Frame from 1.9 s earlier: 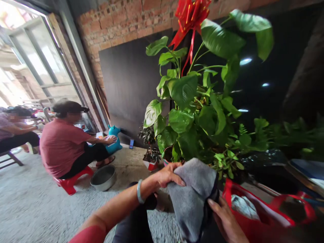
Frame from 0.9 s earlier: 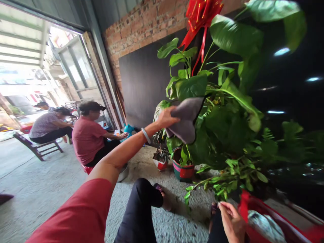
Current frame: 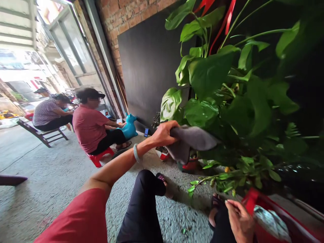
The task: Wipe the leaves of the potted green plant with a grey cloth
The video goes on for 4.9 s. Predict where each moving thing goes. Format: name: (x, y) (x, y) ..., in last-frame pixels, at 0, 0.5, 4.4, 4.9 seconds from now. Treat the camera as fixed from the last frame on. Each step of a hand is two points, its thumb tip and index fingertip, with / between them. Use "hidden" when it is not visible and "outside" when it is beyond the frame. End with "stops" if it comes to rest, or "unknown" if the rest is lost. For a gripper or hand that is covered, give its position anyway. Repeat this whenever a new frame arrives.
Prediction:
grey and yellow cloth: (190, 141) (193, 158) (168, 172) (170, 172)
left hand: (178, 139)/(179, 133) (180, 152)/(179, 144) (165, 165)/(164, 161) (168, 166)/(166, 162)
right hand: (229, 201)/(229, 203) (217, 167)/(214, 169) outside unknown

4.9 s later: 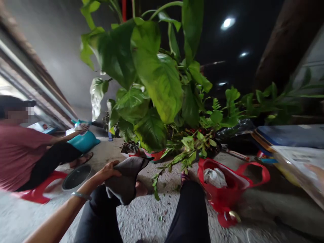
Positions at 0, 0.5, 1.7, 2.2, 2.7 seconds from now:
grey and yellow cloth: (126, 178) (114, 176) (130, 176) (134, 182) (140, 190)
left hand: (120, 173)/(121, 168) (104, 175)/(110, 160) (129, 171)/(129, 164) unknown

